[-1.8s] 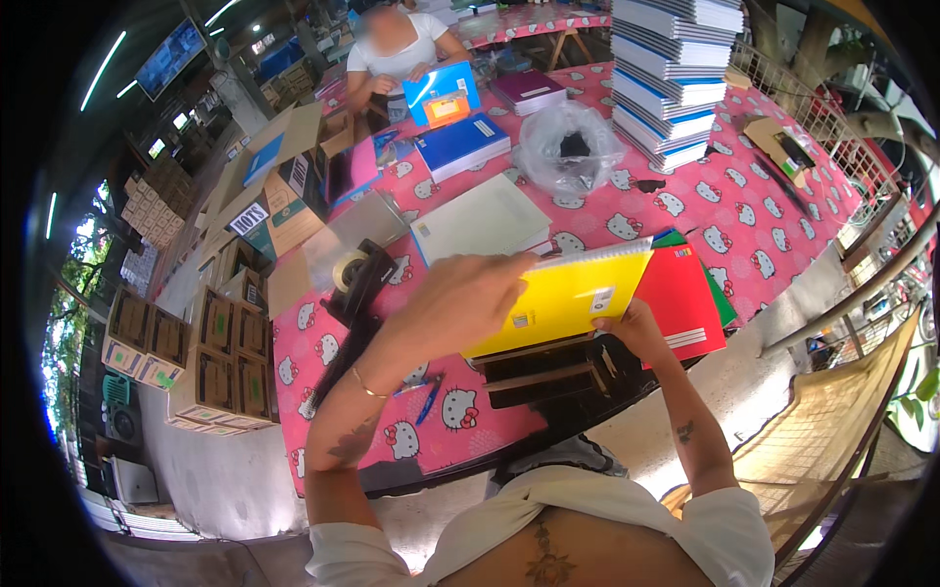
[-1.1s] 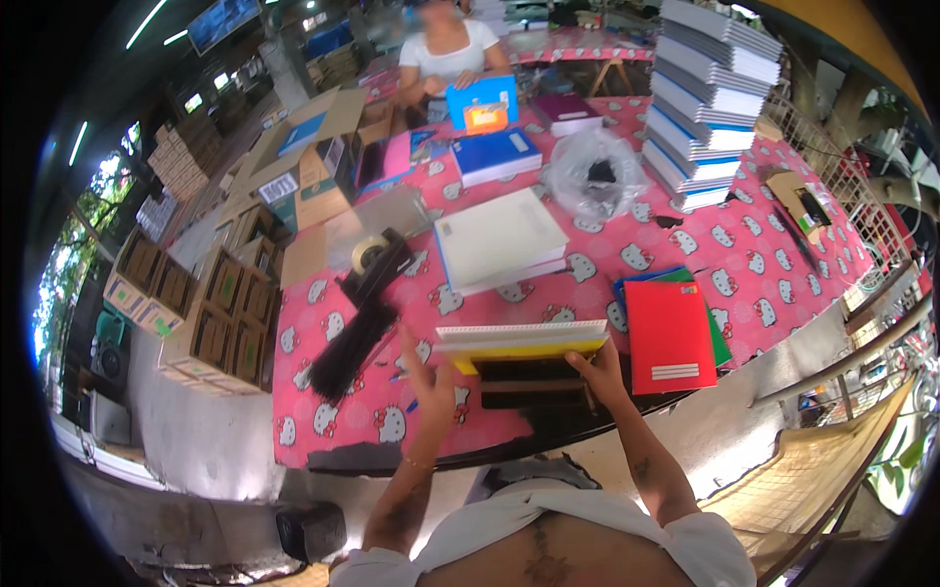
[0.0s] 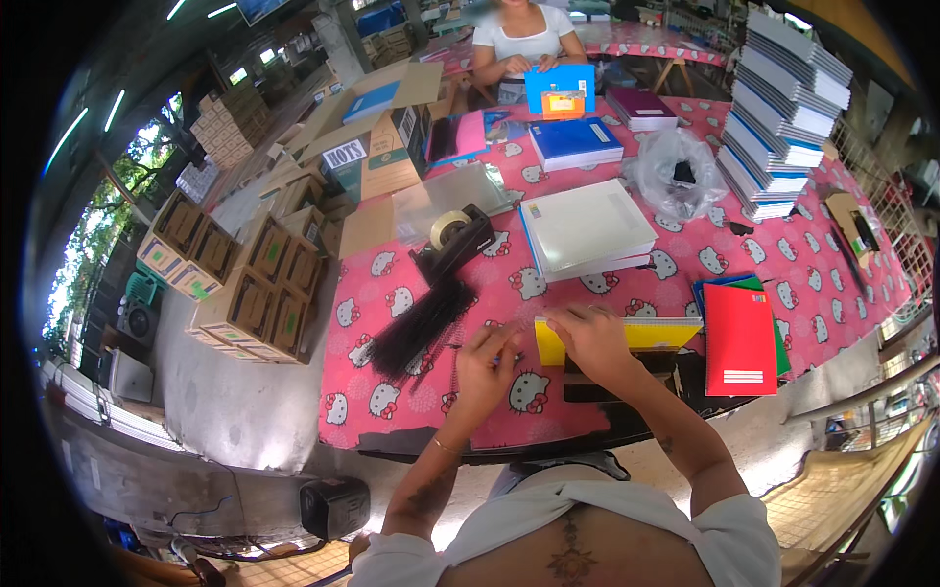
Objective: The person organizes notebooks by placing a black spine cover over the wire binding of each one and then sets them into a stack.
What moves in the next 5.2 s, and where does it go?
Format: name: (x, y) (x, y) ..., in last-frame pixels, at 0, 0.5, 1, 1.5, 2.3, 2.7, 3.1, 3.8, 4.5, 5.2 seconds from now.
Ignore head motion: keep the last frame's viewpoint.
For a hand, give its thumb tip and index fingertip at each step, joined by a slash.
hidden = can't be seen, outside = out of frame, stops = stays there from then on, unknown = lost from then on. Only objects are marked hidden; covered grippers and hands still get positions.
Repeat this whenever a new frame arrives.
yellow notebook: (624, 335) (626, 335) (628, 334) (630, 333) (634, 330) (626, 337) (600, 334) (607, 336) (604, 331) (620, 337)
black spiral coil: (492, 339) (496, 336) (493, 331) (491, 333) (495, 324) (499, 326) (504, 318) (513, 319) (526, 302) (540, 326)
left hand: (508, 339)/(511, 325) (520, 332)/(521, 323) (523, 327)/(521, 317) (527, 322)/(524, 309) (533, 329)/(539, 312) (540, 325)/(545, 309) (552, 322)/(550, 304) (555, 329)/(552, 303) (582, 346)/(561, 295) (589, 343)/(583, 311)
right hand: (557, 328)/(555, 322) (555, 323)/(553, 316) (555, 321)/(551, 313) (556, 322)/(554, 314) (560, 327)/(556, 315) (578, 332)/(564, 314) (594, 329)/(591, 318) (597, 331)/(588, 320) (593, 327)/(587, 304) (664, 343)/(682, 283)

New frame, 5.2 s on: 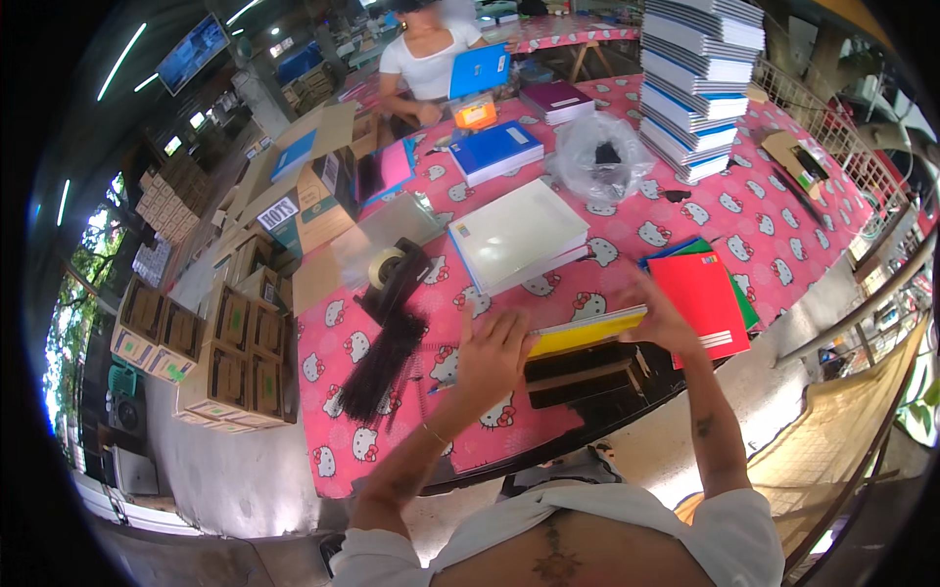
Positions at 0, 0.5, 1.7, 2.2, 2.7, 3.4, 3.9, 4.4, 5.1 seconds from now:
yellow notebook: (566, 336) (556, 334) (554, 333) (539, 332) (536, 333) (589, 328) (608, 335) (607, 332) (681, 266)
blue-handled pliers: (444, 387) (444, 387) (444, 387) (444, 387) (444, 387) (447, 391) (513, 398) (521, 381) (484, 386)
black spiral coil: (485, 343) (513, 317) (530, 316) (538, 311) (545, 310) (583, 307) (598, 322) (600, 317) (629, 293)
left hand: (537, 349)/(524, 319) (560, 359)/(537, 321) (581, 324)/(558, 277) (615, 357)/(597, 305) (627, 352)/(603, 306) (470, 396)/(457, 373) (496, 395)/(505, 382) (497, 381)/(515, 373) (483, 359)/(478, 340)
right hand: (611, 332)/(615, 269) (598, 332)/(588, 318) (592, 330)/(583, 314) (592, 334)/(583, 319) (593, 334)/(588, 321) (554, 384)/(539, 373) (529, 348)/(525, 336) (526, 342)/(528, 335) (731, 244)/(729, 238)

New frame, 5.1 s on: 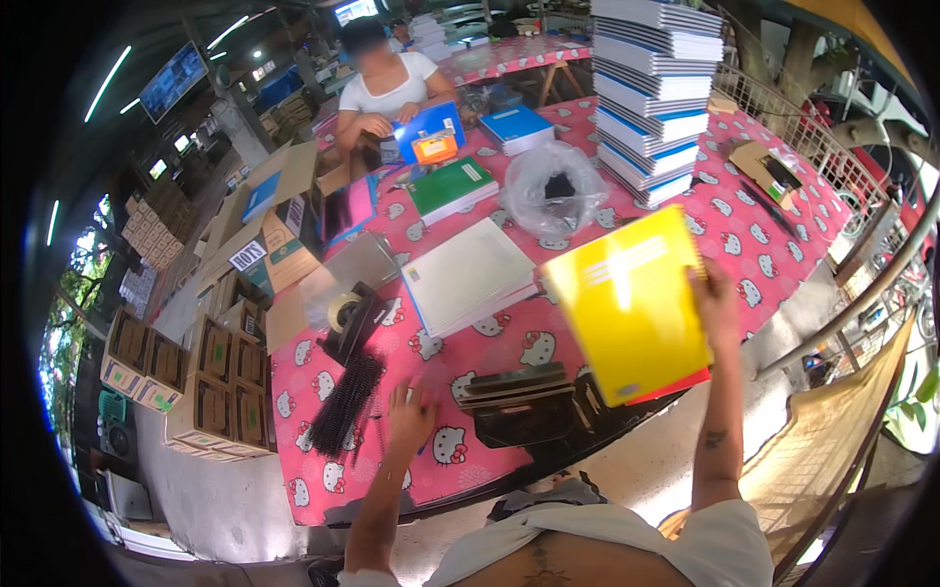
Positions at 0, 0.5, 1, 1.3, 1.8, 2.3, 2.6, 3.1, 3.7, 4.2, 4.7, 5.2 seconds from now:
yellow notebook: (629, 304) (665, 335) stops
white notebook: (467, 274) (469, 267) (474, 247) (527, 344) (514, 379) (510, 380) (496, 392) (516, 383) stops
black spiral coil: (571, 335) (629, 343) hidden hidden hidden hidden hidden hidden hidden hidden hidden hidden
black spiral coil: hidden hidden hidden hidden hidden hidden hidden (389, 416) (389, 410) (392, 406) (392, 403) (391, 396)
left hand: (437, 398)/(431, 380) (467, 299)/(469, 292) (447, 258)/(448, 255) (476, 319)/(480, 306) (482, 391)/(481, 367) (384, 395)/(368, 384) (365, 395)/(351, 380) (419, 410)/(416, 396) (416, 395)/(411, 384) (433, 396)/(427, 383) stops
right hand: (682, 277)/(681, 271) (583, 356)/(592, 322) (538, 301)/(558, 259) (579, 360)/(577, 341) (558, 387)/(564, 353) (549, 388)/(555, 361) (522, 400)/(536, 358) (445, 387)/(440, 384) (440, 393)/(437, 384) (447, 392)/(443, 381) (447, 396)/(452, 386) (450, 392)/(450, 383)

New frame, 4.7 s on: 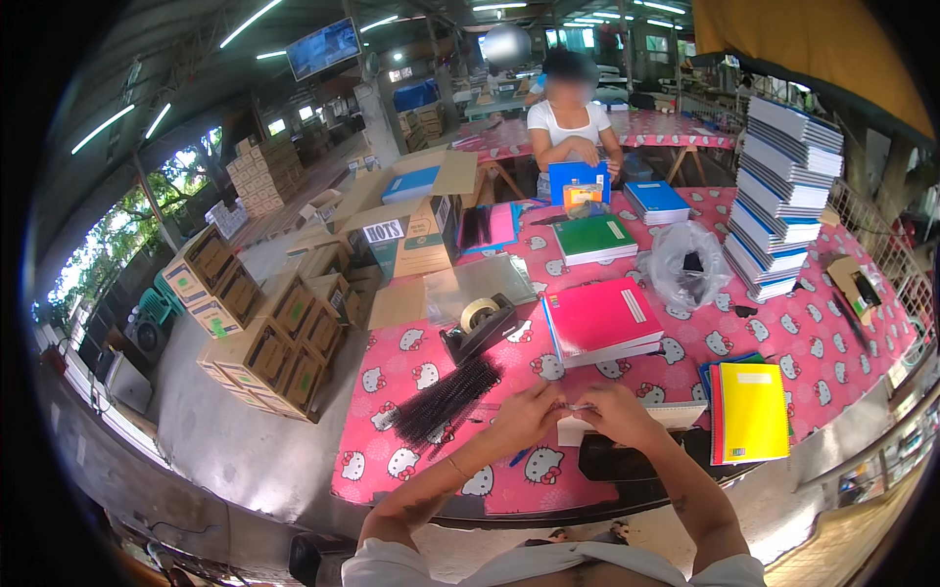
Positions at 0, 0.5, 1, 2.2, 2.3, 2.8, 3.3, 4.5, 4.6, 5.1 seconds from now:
white notebook: (643, 418) (645, 414) (635, 415) (636, 414) (634, 413) (612, 415) (629, 418) (615, 415) (614, 417) (607, 414)
black spiral coil: (521, 406) (525, 399) (544, 398) (548, 398) (556, 392) (566, 401) (568, 400) (592, 394) (592, 395) (609, 396)
left hand: (562, 411)/(561, 400) (564, 408)/(565, 394) (589, 427)/(578, 390) (591, 422)/(574, 380) (592, 419)/(576, 377) (607, 464)/(596, 422) (609, 410)/(601, 400) (631, 413)/(615, 367) (632, 392)/(611, 346) (662, 407)/(647, 358)
right hand: (578, 414)/(584, 406) (580, 411)/(582, 403) (612, 413)/(606, 404) (610, 410)/(606, 402) (609, 408)/(606, 399) (646, 413)/(650, 367) (664, 425)/(657, 410) (654, 422)/(648, 408) stops

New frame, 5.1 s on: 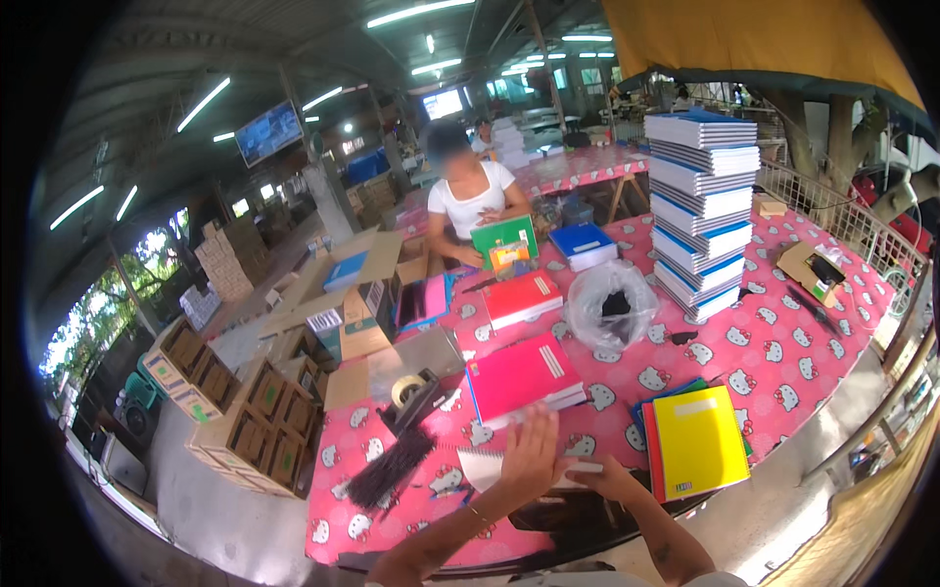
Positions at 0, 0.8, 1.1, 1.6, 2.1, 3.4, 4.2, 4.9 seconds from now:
white notebook: (529, 471) (532, 463) (565, 459) (553, 487) (572, 488) (695, 445) stops
blue-handled pliers: (451, 492) (451, 492) (451, 492) (441, 491) (479, 497) (444, 523) stops
black slotted notebook stand: (558, 508) (558, 508) (558, 507) (514, 519) (514, 519) (532, 497) (554, 509) (554, 509)
black spiral coil: (517, 456) (535, 448) (572, 458) (552, 470) (570, 472) (657, 445) stops
left hand: (576, 460)/(550, 416) (608, 485)/(596, 440) (510, 513)/(482, 488) (448, 505)/(446, 489) (458, 483)/(478, 484) (525, 411)/(522, 399) (524, 409)/(524, 400) (519, 398)/(525, 378)
right hand: (570, 478)/(565, 467) (581, 481)/(573, 467) (580, 513)/(593, 491) (501, 509)/(492, 490) (498, 466)/(499, 457) (558, 506)/(550, 482) (582, 423)/(584, 405) (567, 369)/(574, 369)

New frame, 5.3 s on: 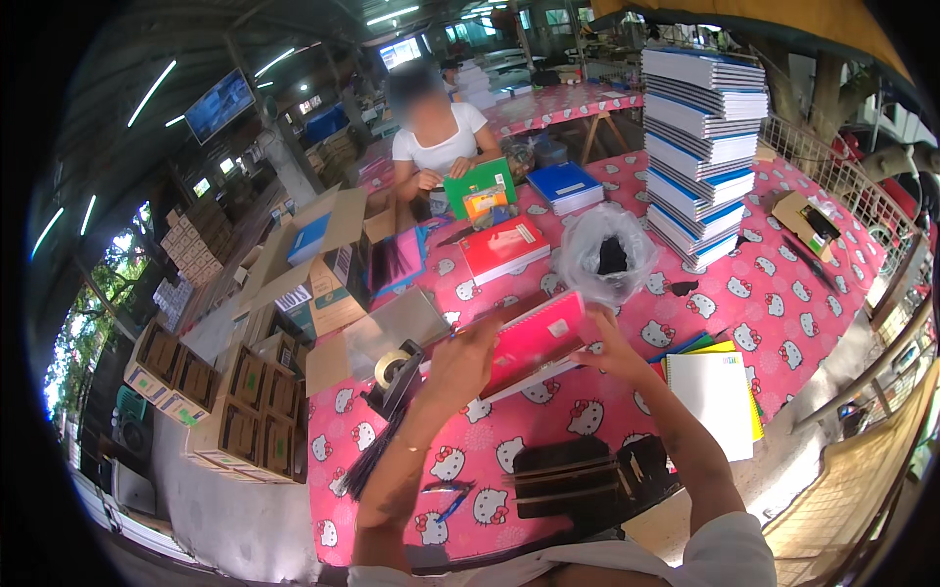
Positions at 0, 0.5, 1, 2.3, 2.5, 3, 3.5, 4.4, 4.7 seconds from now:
pink notebook: (526, 340) (595, 439) (573, 453) (576, 462) (573, 464) (576, 465) (580, 465) (577, 460) (567, 465)
left hand: (491, 346)/(497, 322) (571, 445)/(582, 426) (552, 467)/(562, 447) (461, 475)/(457, 460) (479, 477)/(476, 466) (474, 471)/(473, 465) (492, 477)/(478, 453) (494, 466)/(488, 456) (494, 463)/(482, 455)
right hand: (577, 341)/(585, 309) (624, 454)/(627, 431) (608, 461)/(614, 427) (509, 466)/(501, 457) (506, 464)/(500, 458) (498, 463)/(499, 458) (499, 470)/(500, 463) (509, 464)/(507, 455) (528, 467)/(511, 454)

